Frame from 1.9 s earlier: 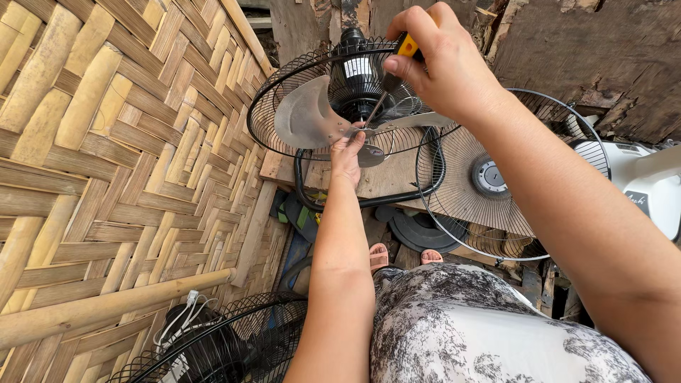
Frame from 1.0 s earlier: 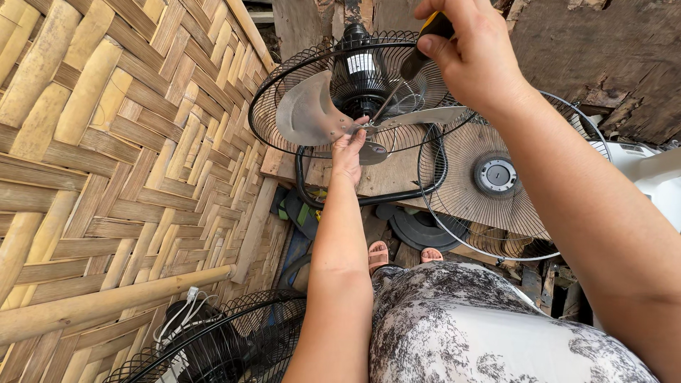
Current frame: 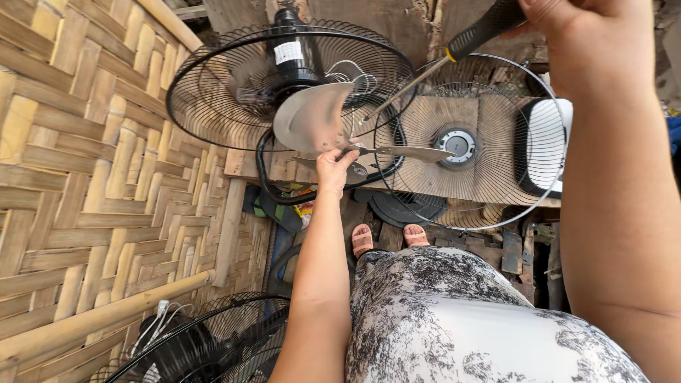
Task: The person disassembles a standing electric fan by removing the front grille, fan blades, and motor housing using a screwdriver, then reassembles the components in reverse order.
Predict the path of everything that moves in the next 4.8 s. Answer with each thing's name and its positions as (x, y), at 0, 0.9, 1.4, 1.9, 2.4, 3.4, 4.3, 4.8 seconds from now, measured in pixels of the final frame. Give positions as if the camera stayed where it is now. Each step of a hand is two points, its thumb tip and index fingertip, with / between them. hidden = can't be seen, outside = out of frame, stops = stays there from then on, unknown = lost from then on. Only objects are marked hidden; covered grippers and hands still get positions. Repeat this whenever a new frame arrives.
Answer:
yellow and black screwdriver: (452, 53) (617, 111) (575, 136) (587, 135) (592, 140) (523, 138) (365, 34) (365, 21)
silver three-blade fan propeller: (349, 147) (464, 146) (466, 149) (461, 145) (467, 143) (458, 143) stops
black plastic lock nut: hidden (305, 102) (305, 102) (305, 102) (305, 102) (305, 102) (297, 90) (306, 89)
left hand: (359, 153)/(356, 147) (456, 149)/(459, 148) (461, 144)/(462, 152) (469, 150)/(470, 151) (476, 148)/(477, 150) (407, 151)/(409, 150) (297, 85)/(287, 102) (303, 84)/(297, 104)
right hand: outside (655, 104)/(680, 88) (597, 138)/(615, 126) (613, 138)/(633, 127) (620, 143)/(638, 133) (530, 123)/(555, 95) (346, 40)/(342, 2) (346, 20)/(358, 10)

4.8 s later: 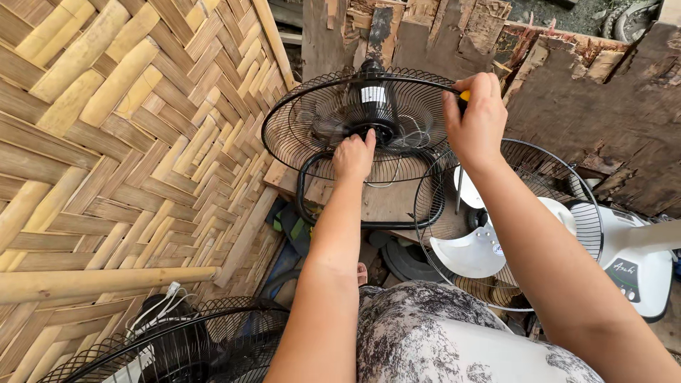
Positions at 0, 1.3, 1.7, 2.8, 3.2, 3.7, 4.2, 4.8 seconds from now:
left hand: (370, 132)/(356, 146) (355, 131)/(367, 145) (356, 145)/(373, 150) (385, 145)/(356, 145) (374, 136)/(356, 144) (361, 152)/(361, 155) (388, 139)/(356, 138) (353, 143)/(374, 149)

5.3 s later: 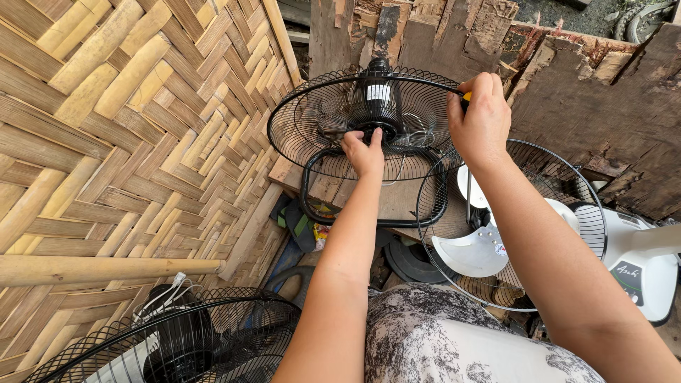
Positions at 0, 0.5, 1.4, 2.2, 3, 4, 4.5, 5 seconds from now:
yellow and black screwdriver: (466, 101) (466, 102) (467, 100) (463, 101) (465, 101) (471, 101) (471, 99) (480, 193)
left hand: (379, 129)/(361, 135) (369, 156)/(354, 144) (361, 134)/(366, 148) (391, 136)/(360, 136) (372, 136)/(360, 143) (386, 136)/(362, 138) (359, 140)/(373, 149) (387, 137)/(359, 138)
right hand: (452, 95)/(468, 91) (453, 97)/(469, 92) (454, 95)/(469, 92) (451, 96)/(466, 93) (452, 95)/(467, 92) (458, 96)/(474, 93) (457, 95)/(474, 91) (434, 89)/(457, 86)

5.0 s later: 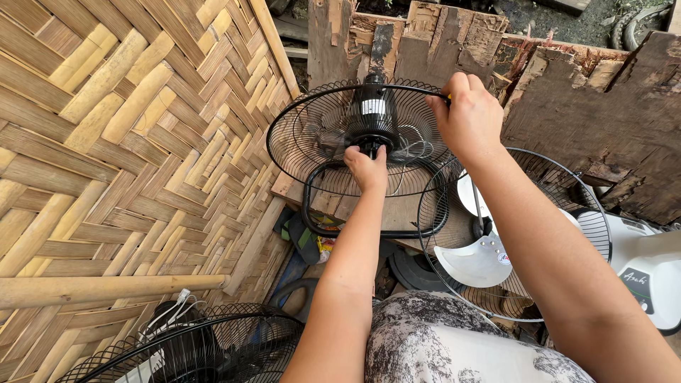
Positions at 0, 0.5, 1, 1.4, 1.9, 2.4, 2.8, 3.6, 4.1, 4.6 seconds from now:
black plastic lock nut: (370, 148) (370, 148) (371, 149) (376, 151) (374, 153) (372, 149) (370, 148) (374, 154) (371, 163) (366, 170)
left hand: (384, 146)/(357, 148) (370, 141)/(377, 152) (386, 144)/(360, 151) (362, 147)/(364, 160) (367, 162)/(374, 166) (386, 143)/(360, 150) (377, 139)/(361, 148) (386, 151)/(361, 148) (379, 169)/(353, 162) (381, 160)/(363, 166)

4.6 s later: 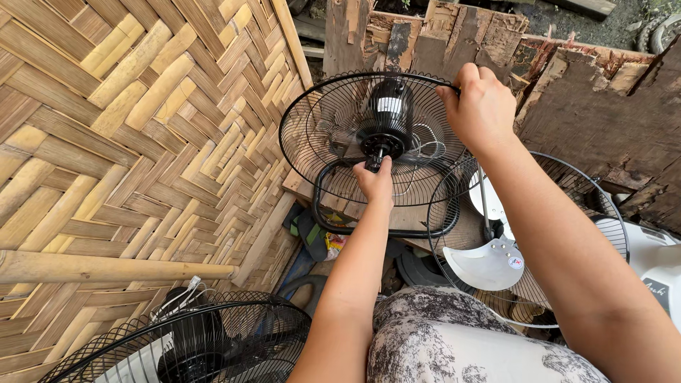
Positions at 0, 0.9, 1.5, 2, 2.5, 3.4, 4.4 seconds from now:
yellow and black screwdriver: (482, 194) (512, 230) (608, 262) (539, 218) (490, 147) (493, 218) (620, 223)
black wire rear fan grille: (381, 139) (380, 144) (380, 144) (380, 144) (386, 146) (382, 155) (491, 200)
black plastic lock nut: (373, 163) (431, 219) (466, 239) (477, 238) (477, 238) (477, 238) hidden
left hand: (389, 156)/(371, 161) (435, 215)/(428, 220) (458, 239)/(453, 237) (400, 222)/(400, 220) (348, 188)/(353, 187) (358, 200)/(353, 208) (372, 221)/(382, 216)
right hand: (439, 88)/(464, 85) (471, 140)/(490, 111) (604, 227)/(624, 229) (533, 187)/(544, 182) (467, 135)/(475, 116) (453, 116)/(463, 105) (650, 140)/(645, 153)

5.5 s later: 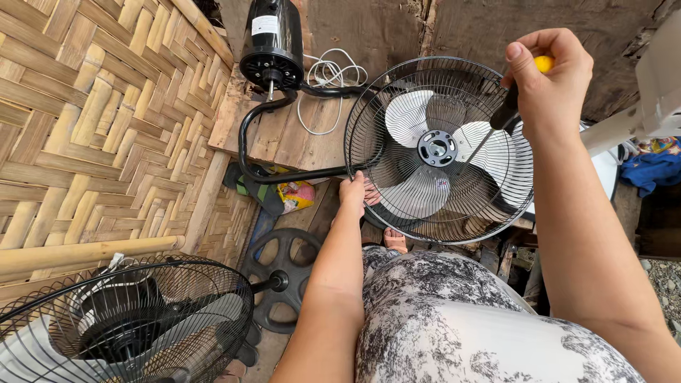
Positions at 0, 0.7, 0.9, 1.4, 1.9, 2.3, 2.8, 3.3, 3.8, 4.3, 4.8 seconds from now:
yellow and black screwdriver: (502, 115) (476, 95) (471, 86) (431, 72) (441, 82) (448, 86) (458, 87) (490, 118) (449, 128) (282, 231) (213, 324)
left hand: (360, 171)/(367, 179) (368, 166)/(354, 167) (317, 131)/(331, 136) (307, 76)/(288, 90) (293, 72)/(310, 87) (287, 75)/(304, 91) (276, 101)/(301, 104) (363, 144)/(368, 145) (367, 193)/(370, 193) (308, 241)/(309, 238) (243, 318)/(246, 315)
right hand: (509, 49)/(518, 49) (484, 77)/(506, 45) (478, 64)/(501, 35) (432, 51)/(449, 17) (444, 61)/(460, 29) (452, 64)/(469, 34) (465, 63)/(478, 41) (500, 97)/(517, 79) (459, 105)/(473, 83) (261, 199)/(259, 195) (166, 304)/(177, 302)

